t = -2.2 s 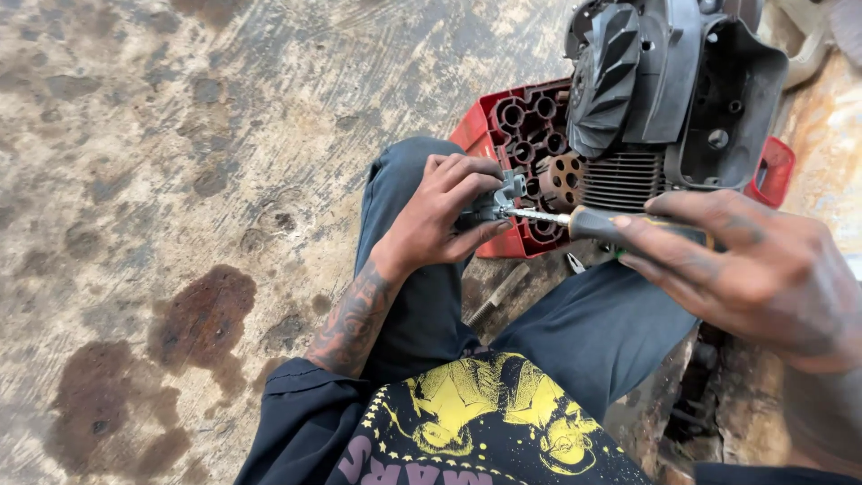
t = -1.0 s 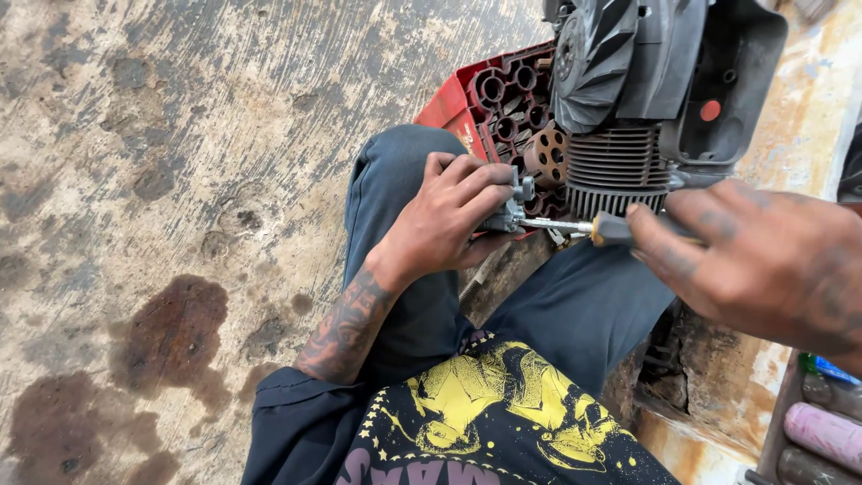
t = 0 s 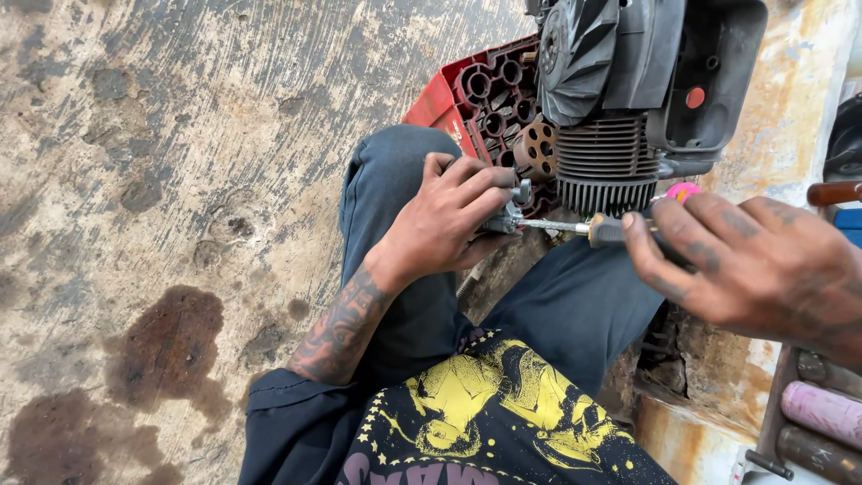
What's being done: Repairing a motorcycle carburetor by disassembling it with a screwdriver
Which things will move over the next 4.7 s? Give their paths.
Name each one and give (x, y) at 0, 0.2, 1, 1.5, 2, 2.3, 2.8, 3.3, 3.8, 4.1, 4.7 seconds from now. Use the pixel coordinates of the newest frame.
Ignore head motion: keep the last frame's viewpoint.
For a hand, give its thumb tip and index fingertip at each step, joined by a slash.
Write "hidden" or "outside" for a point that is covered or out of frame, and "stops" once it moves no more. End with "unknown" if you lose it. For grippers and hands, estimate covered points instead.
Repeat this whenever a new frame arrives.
right hand: (648, 231)/(633, 225) (636, 232)/(631, 221) (626, 233)/(628, 224) (629, 276)/(632, 231) (637, 246)/(627, 232) (616, 261)/(612, 239) (638, 262)/(628, 236) (641, 251)/(643, 229) (624, 258)/(630, 251) (640, 247)/(638, 226) (625, 261)/(625, 246)

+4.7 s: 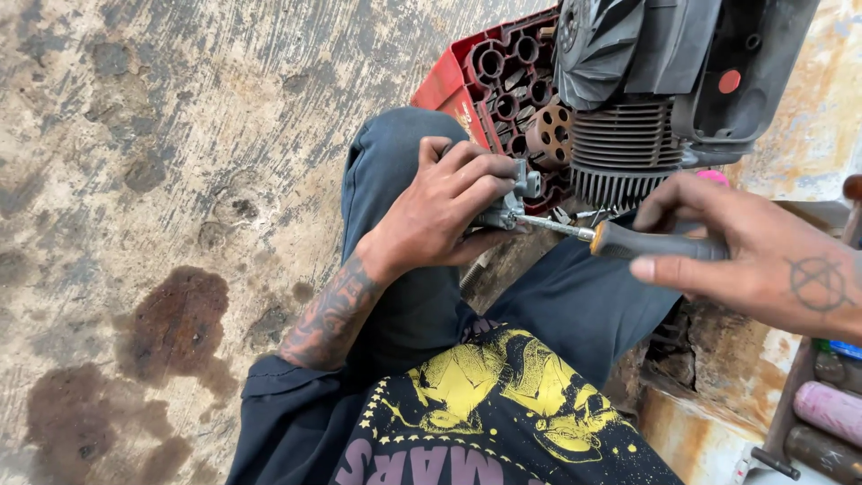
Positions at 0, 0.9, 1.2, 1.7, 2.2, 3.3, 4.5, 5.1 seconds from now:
screwdriver with grey and yellow handle: (621, 242) (626, 245) (631, 246) (639, 249) (631, 251) (624, 250) (621, 256) (633, 247)
right hand: (640, 264)/(641, 247) (630, 262)/(634, 261) (652, 275)/(656, 239) (670, 274)/(663, 260) (663, 277)/(650, 260) (645, 278)/(648, 252) (638, 281)/(634, 252) (653, 260)/(662, 252)

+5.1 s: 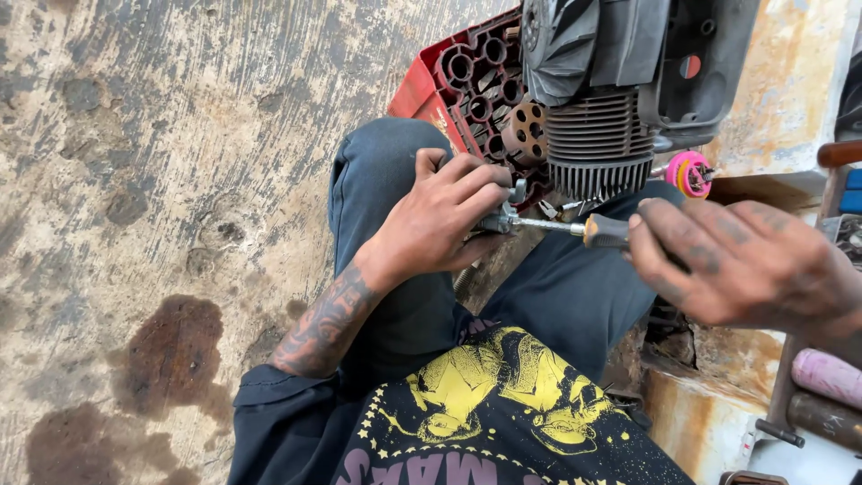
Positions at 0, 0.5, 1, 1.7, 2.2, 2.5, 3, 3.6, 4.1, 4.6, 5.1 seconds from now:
screwdriver with grey and yellow handle: (610, 233) (602, 251) (614, 250) (603, 253) (609, 250) (605, 262) (615, 252) (619, 245) (608, 245) (614, 241) (615, 235)
left hand: (505, 234)/(499, 201) (499, 238)/(498, 206) (511, 245)/(505, 210) (497, 243)/(499, 213) (503, 242)/(505, 213) (503, 233)/(507, 216) (512, 235)/(507, 213) (511, 233)/(513, 202) stops
right hand: (630, 243)/(638, 235) (616, 254)/(628, 263) (635, 270)/(634, 239) (628, 281)/(622, 241) (631, 275)/(624, 242) (622, 266)/(612, 268) (630, 262)/(631, 234) (639, 271)/(641, 235) (620, 245)/(614, 246) (620, 257)/(619, 237) (635, 265)/(644, 236)

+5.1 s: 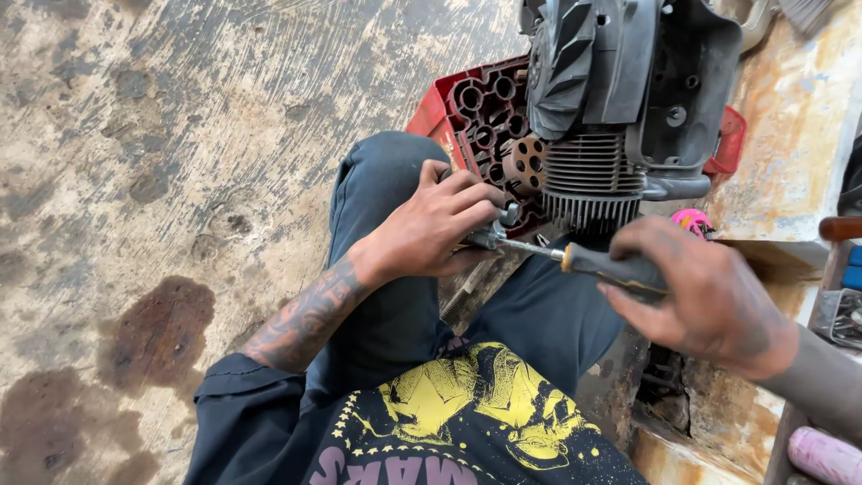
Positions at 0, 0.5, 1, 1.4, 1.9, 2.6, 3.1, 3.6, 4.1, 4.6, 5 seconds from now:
right hand: (603, 292)/(614, 265) (605, 282)/(599, 252) (601, 285)/(597, 253) (599, 274)/(597, 262) (578, 279)/(584, 296) (582, 280)/(599, 238) (578, 282)/(601, 255) (582, 298)/(584, 266) (598, 279)/(592, 253) (597, 270)/(587, 255) (590, 271)/(586, 254)

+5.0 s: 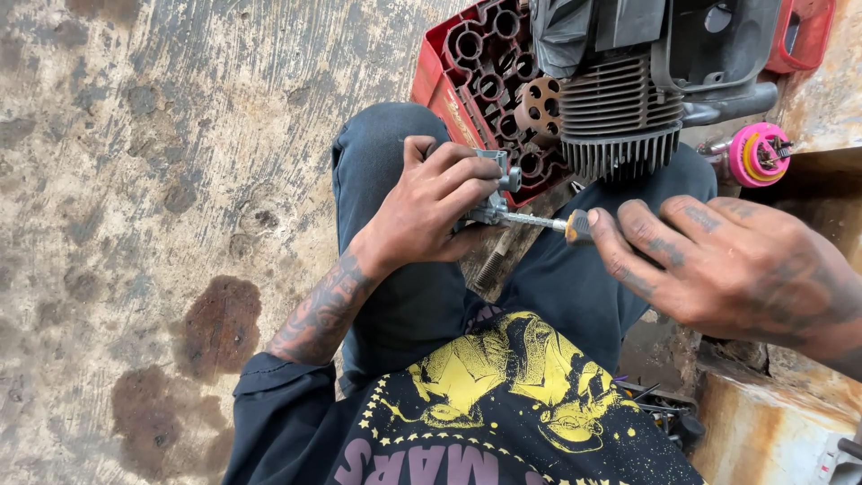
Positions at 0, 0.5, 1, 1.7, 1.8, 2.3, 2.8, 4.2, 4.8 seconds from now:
screwdriver with grey and yellow handle: (591, 229) (590, 230) (594, 237) (581, 230) (581, 232) (585, 228) (581, 224) (609, 185) (599, 188)
left hand: (507, 224)/(500, 185) (501, 218)/(495, 183) (502, 221)/(496, 188) (496, 217)/(486, 187) (494, 216)/(487, 187) (502, 227)/(491, 187) (495, 219)/(490, 186) (492, 221)/(481, 172) (489, 225)/(480, 176)
right hand: (606, 237)/(600, 218) (603, 258)/(594, 213) (622, 265)/(610, 221) (597, 262)/(589, 219) (597, 265)/(588, 219) (611, 239)/(612, 225) (607, 226)/(606, 225) (622, 180)/(620, 171) (608, 212)/(602, 184)

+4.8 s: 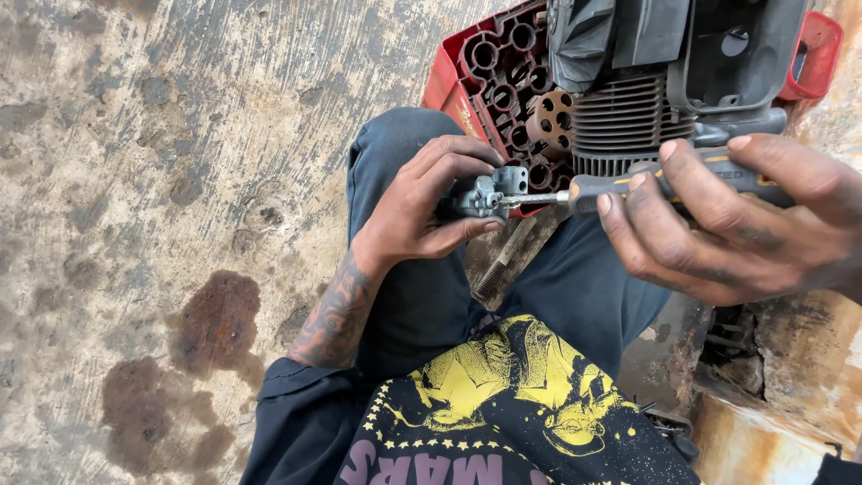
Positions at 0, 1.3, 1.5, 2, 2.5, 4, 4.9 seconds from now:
grey metal carburetor: (482, 193) (481, 190) (481, 191) (470, 179) (560, 207) (650, 259) (566, 282)
screwdriver with grey and yellow handle: (613, 193) (587, 188) (579, 191) hidden hidden hidden hidden
left hand: (498, 225)/(492, 176) (497, 221)/(488, 176) (496, 219)/(487, 175) (498, 241)/(490, 214) (601, 301)/(577, 273) (673, 328)/(668, 302) (601, 340)/(586, 334)
right hand: (621, 217)/(616, 189) (594, 243)/(609, 185) (597, 219)/(598, 179) (544, 271)/(540, 252) (514, 241)/(504, 255) (632, 318)/(637, 352) (586, 357)/(560, 357)

